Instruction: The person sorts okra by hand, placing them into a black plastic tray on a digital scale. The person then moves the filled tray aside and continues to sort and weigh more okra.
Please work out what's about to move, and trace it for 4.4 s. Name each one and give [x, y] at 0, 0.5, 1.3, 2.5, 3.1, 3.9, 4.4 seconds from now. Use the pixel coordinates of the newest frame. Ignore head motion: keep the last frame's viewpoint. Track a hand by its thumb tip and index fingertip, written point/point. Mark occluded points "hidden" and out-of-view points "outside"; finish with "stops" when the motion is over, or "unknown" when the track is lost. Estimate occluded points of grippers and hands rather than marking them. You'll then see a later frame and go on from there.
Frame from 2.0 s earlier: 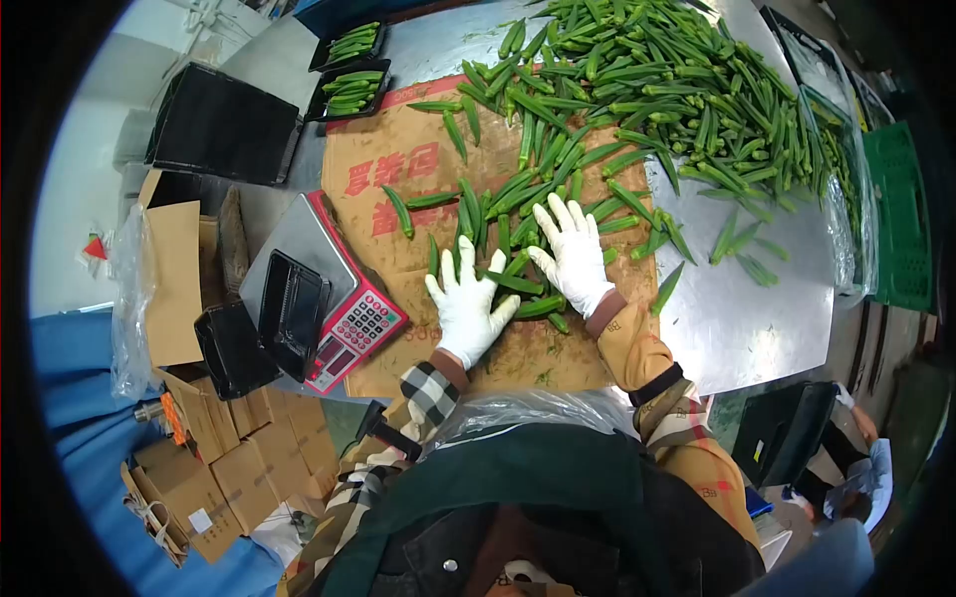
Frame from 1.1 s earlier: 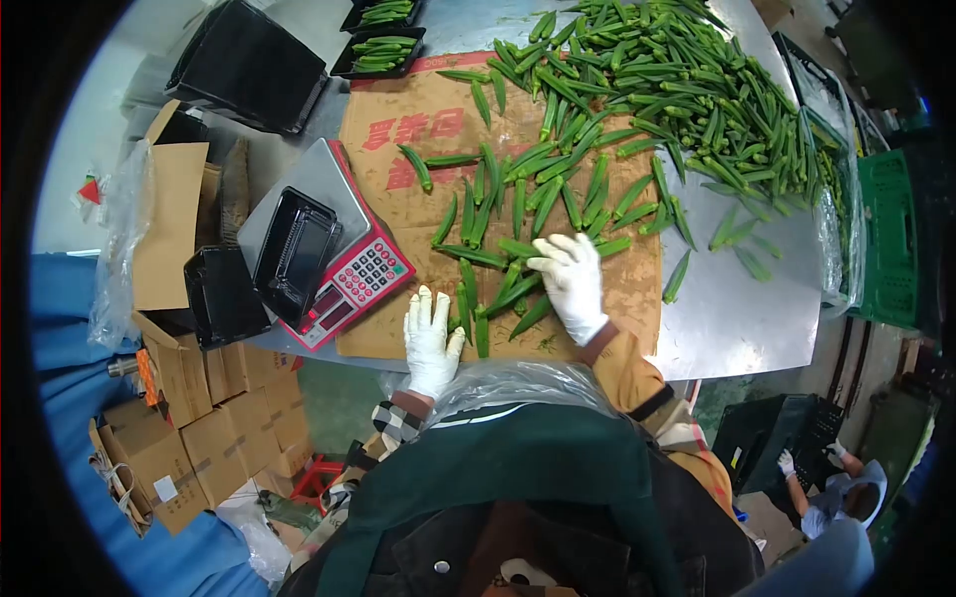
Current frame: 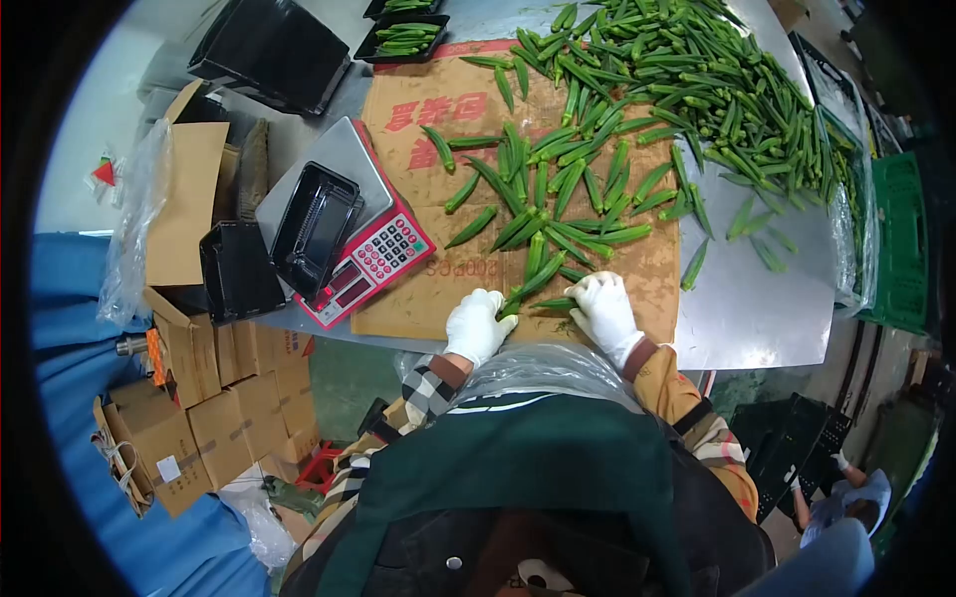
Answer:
bunch of okra pods: [508, 306] [514, 225] [494, 232] [550, 251] [542, 258] [450, 248] [284, 205]
left hand: [510, 322]/[497, 308] [525, 235]/[512, 214] [480, 247]/[475, 233] [542, 272]/[527, 258] [506, 242]/[540, 237] [414, 254]/[484, 220] [305, 219]/[292, 195]
right hand: [579, 308]/[570, 290] [563, 299]/[546, 283] [634, 266]/[627, 235] [588, 243]/[595, 221] [567, 265]/[551, 249] [565, 257]/[532, 244] [601, 264]/[583, 252]

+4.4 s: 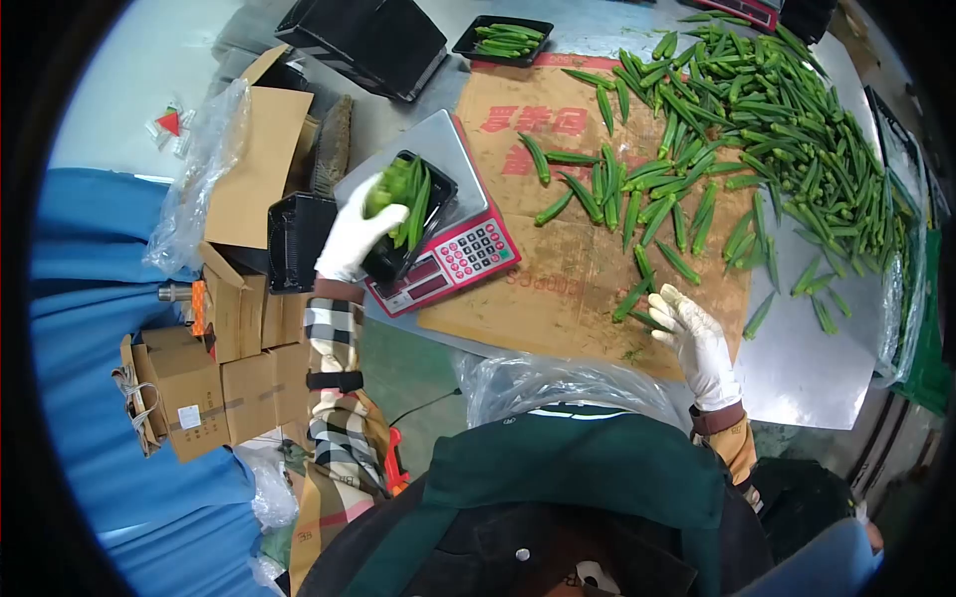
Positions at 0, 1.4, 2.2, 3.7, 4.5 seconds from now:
black plastic tray: [406, 218] [497, 97] [509, 11] stops
bunch of okra pods: [402, 199] [508, 85] [575, 8] stops
handful of okra pods: hidden hidden hidden [776, 270] [762, 218]
left hand: [396, 208]/[383, 181] [448, 125]/[456, 124] [467, 57]/[450, 53] [450, 237]/[448, 216] [624, 169]/[610, 153]
right hand: [685, 306]/[667, 290] [683, 298]/[670, 289] [651, 284]/[651, 270] [772, 278]/[784, 262] [754, 225]/[769, 220]

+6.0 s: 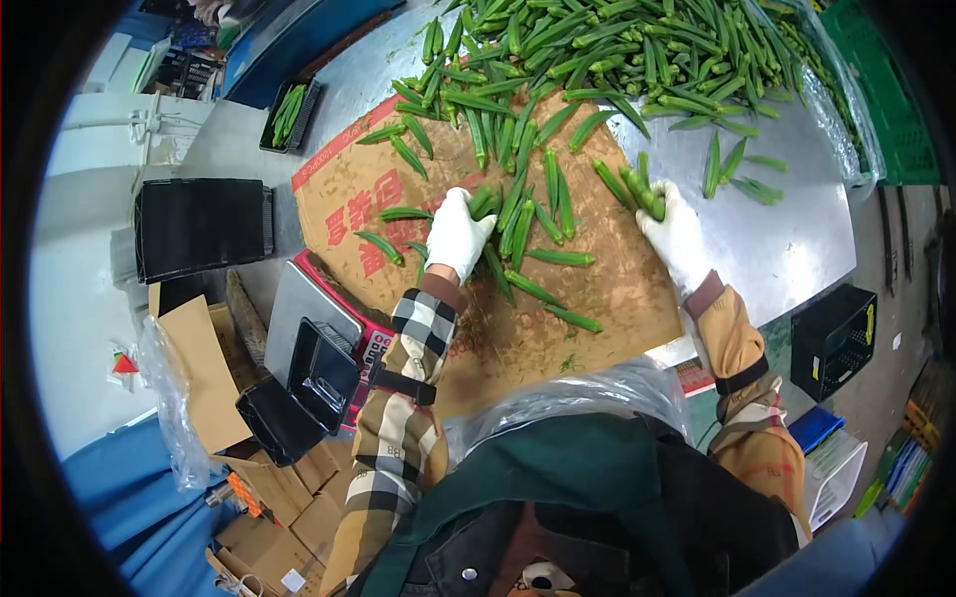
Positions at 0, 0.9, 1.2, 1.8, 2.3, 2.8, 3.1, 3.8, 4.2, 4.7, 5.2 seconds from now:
bunch of okra pods: [482, 204] [541, 218] [531, 207] [556, 253] [369, 329] [313, 384] [305, 398] stops
handful of okra pods: [642, 191] [697, 128] [714, 144] hidden hidden hidden hidden hidden hidden hidden hidden
green okra pod: hidden hidden hidden hidden hidden hidden hidden hidden hidden [332, 355] [270, 407]
left hand: [490, 218]/[467, 200] [537, 238]/[519, 207] [524, 228]/[512, 197] [529, 245]/[541, 222] [333, 327]/[344, 297] [294, 374]/[286, 356] [241, 410]/[243, 385] [309, 403]/[291, 388] [306, 412]/[297, 403] [317, 385]/[309, 383] [258, 432]/[248, 426]
right hand: [641, 213]/[651, 193] [688, 154]/[701, 146] [706, 163]/[729, 153] [585, 246]/[567, 225] [372, 321]/[366, 304] [313, 377]/[315, 328] [343, 332]/[341, 315] [524, 305]/[515, 301] [537, 310]/[530, 308] [535, 316]/[528, 314] [534, 319]/[527, 316]

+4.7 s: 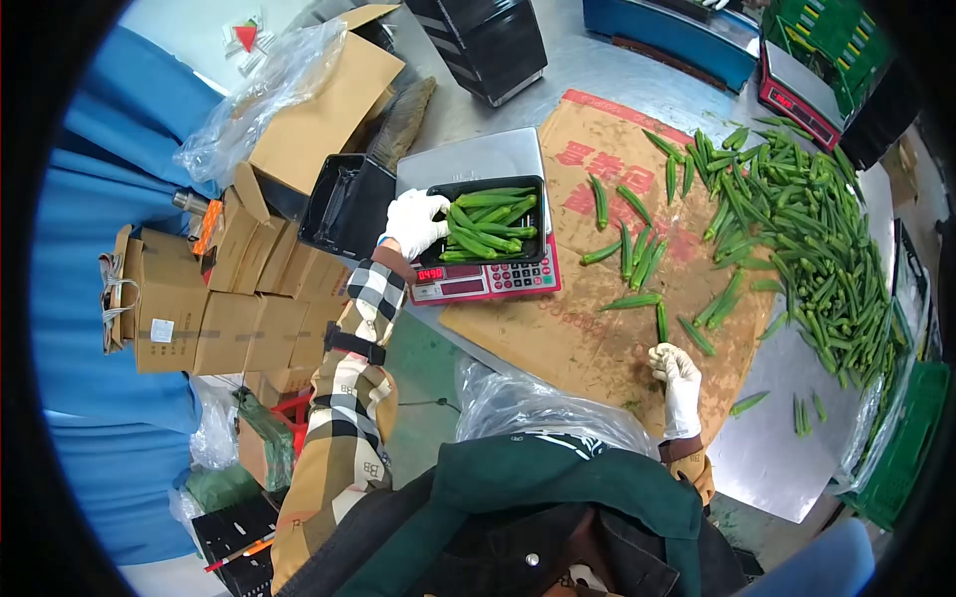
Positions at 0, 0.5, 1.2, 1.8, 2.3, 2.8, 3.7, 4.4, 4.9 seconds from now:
black plastic tray: [484, 222] [484, 222] [484, 222] [558, 150] [623, 92] [623, 82] stops
black plastic tray: hidden hidden hidden hidden hidden hidden [352, 207] [350, 206] [452, 201]
bunch of okra pods: [488, 224] [488, 224] [488, 224] [553, 151] [621, 92] [622, 81] stops
green okra pod: [466, 219] [406, 191] [485, 231] [632, 302] stops
left hand: [449, 224]/[443, 215] [384, 192]/[384, 176] [490, 228]/[479, 192] [507, 156]/[512, 167] [587, 100]/[581, 100] [412, 215]/[395, 212] [339, 215]/[337, 223] [322, 205]/[327, 204] [455, 244]/[454, 223]
right hand: [667, 353]/[659, 348] [665, 354]/[657, 348] [678, 505]/[689, 492] [646, 378]/[658, 364] [642, 390]/[660, 367] [640, 389]/[659, 368] [645, 387]/[659, 366] [658, 386]/[666, 371] [748, 399]/[761, 398]

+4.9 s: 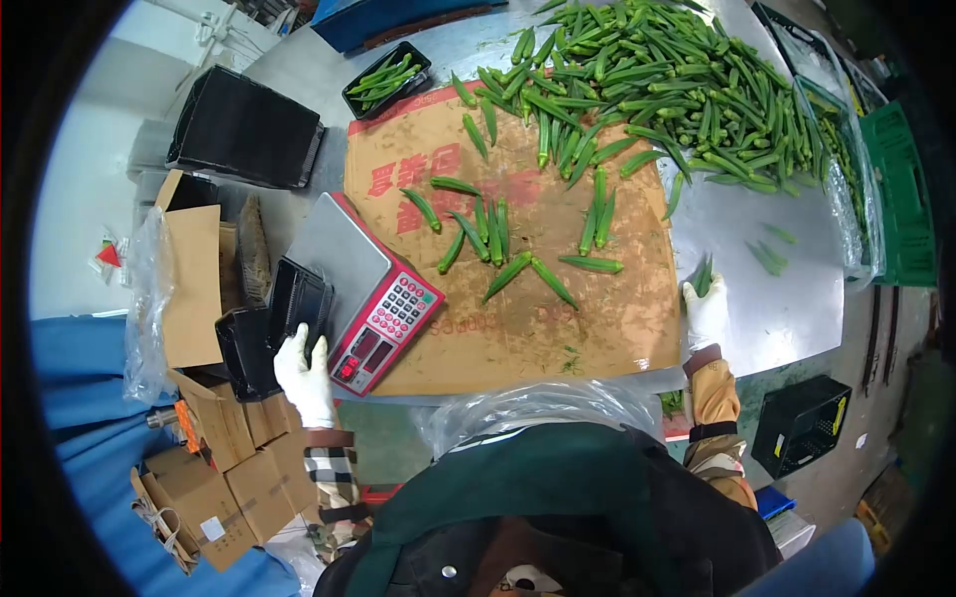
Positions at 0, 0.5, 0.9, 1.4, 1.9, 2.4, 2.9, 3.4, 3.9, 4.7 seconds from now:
bunch of okra pods: [702, 278] [614, 203] [605, 198] [598, 174] [596, 257] [573, 207] [536, 275] [584, 272] [584, 274] [557, 271]
handful of okra pods: hidden hidden [467, 225] [481, 204] [491, 227] [417, 193] [466, 186] [468, 185] [491, 198] hidden
left hand: [320, 342]/[308, 328] [461, 252]/[445, 227] [483, 235]/[457, 225] [489, 214]/[468, 207] [498, 234]/[482, 235] [435, 204]/[408, 195] [451, 182]/[455, 177] [468, 193]/[460, 180] [501, 210]/[480, 200] [546, 256]/[548, 248]
right hand: [692, 283]/[707, 272] [605, 219]/[626, 199] [595, 220]/[614, 202] [591, 197]/[609, 180] [604, 283]/[605, 257] [571, 236]/[586, 210] [548, 301]/[551, 271] [571, 286]/[565, 276] [567, 284]/[565, 280] [557, 275]/[558, 254]

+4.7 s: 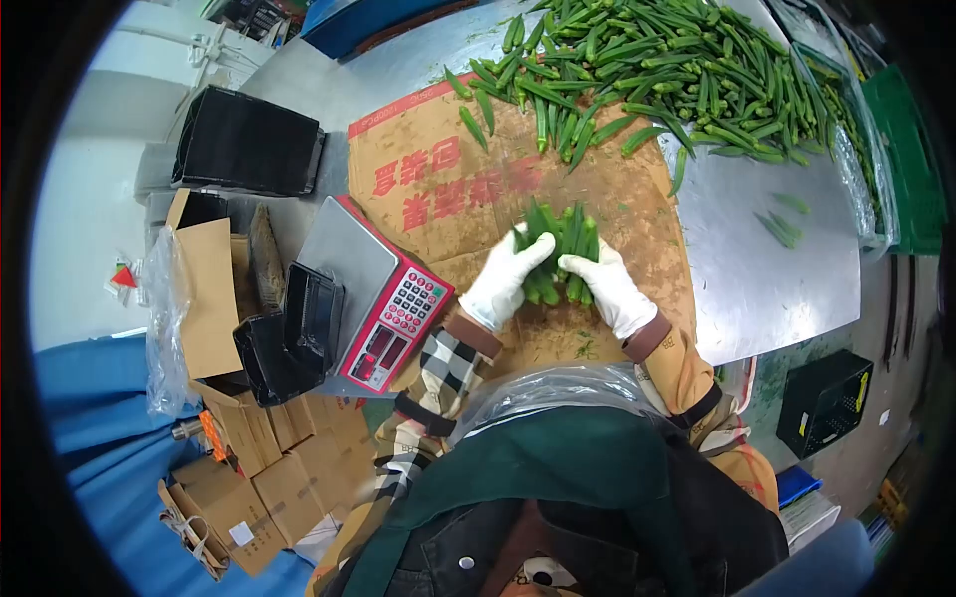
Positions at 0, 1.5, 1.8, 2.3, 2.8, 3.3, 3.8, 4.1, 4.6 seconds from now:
black plastic tray: [312, 318] [312, 318] [312, 318] [312, 318] [312, 318] [311, 314] [376, 136] [431, 123] [476, 167]
bunch of okra pods: [559, 254] [293, 325] [293, 325] [293, 325] [293, 325] [303, 314] [372, 129] [431, 118] [478, 164]
green okra pod: hidden [503, 292] [510, 334] [305, 303] hidden hidden hidden hidden hidden
green okra pod: hidden [540, 234] [540, 234] [540, 234] [540, 234] [540, 234] [540, 234] [533, 235] [492, 170]
left hand: [549, 240]/[551, 232] [479, 309]/[464, 278] [490, 330]/[492, 313] [288, 331]/[289, 321] [264, 379]/[262, 373] [303, 357]/[307, 359] [359, 184]/[363, 187] [409, 166]/[410, 167] [437, 203]/[438, 202]
right hand: [562, 259]/[562, 238] [508, 303]/[506, 288] [512, 331]/[507, 320] [521, 308]/[514, 296] [556, 304]/[550, 293] [560, 306]/[555, 296] [559, 292]/[556, 284] [546, 233]/[546, 215] [524, 163]/[520, 139]

